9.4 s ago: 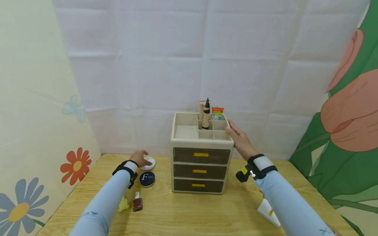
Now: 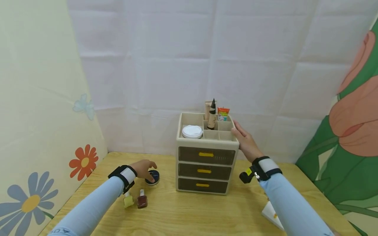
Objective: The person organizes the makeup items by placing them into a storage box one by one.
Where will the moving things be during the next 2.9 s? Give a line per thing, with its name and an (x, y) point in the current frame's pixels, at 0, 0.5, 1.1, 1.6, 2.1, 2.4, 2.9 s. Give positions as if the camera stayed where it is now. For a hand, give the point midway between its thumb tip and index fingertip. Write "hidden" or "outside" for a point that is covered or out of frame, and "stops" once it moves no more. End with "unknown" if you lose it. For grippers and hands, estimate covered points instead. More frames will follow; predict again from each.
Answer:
round powder jar with navy lid: (152, 178) (153, 177) (153, 177) (153, 170) (154, 158) (157, 153) (167, 135)
left hand: (163, 175) (163, 178) (163, 178) (163, 171) (163, 159) (167, 154) (177, 136)

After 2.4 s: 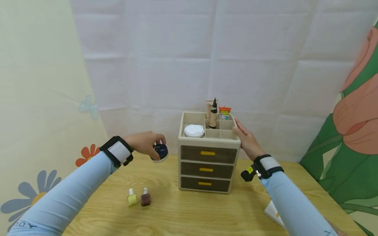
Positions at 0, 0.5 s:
round powder jar with navy lid: (159, 152) (169, 134)
left hand: (169, 153) (179, 135)

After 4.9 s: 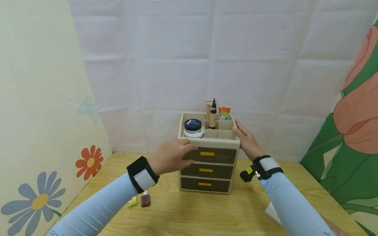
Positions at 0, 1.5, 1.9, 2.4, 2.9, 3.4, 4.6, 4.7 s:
translucent brown drawer with yellow handle: (208, 155) (208, 154) (208, 157) (208, 164) (209, 170) (212, 178) stops
left hand: (203, 157) (221, 154) (222, 157) (222, 164) (223, 171) (227, 181) (222, 187) (217, 184)

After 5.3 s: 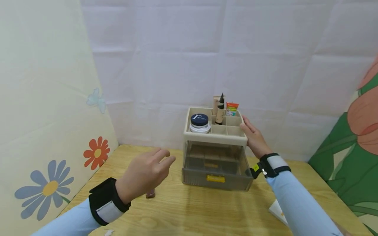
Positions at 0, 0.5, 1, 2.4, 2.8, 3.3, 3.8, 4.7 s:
dark red nail polish bottle: (151, 193) (151, 193) (151, 193) (154, 188) (154, 185) (159, 175) (173, 163) (220, 149)
left hand: (179, 162) (159, 171) (159, 186) (161, 196) (160, 191) (163, 180) (169, 164) (215, 155)

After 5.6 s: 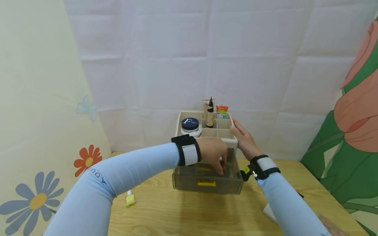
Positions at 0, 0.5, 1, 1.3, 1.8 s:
dark red nail polish bottle: (223, 165) (229, 169) (230, 169) (230, 169) (226, 168)

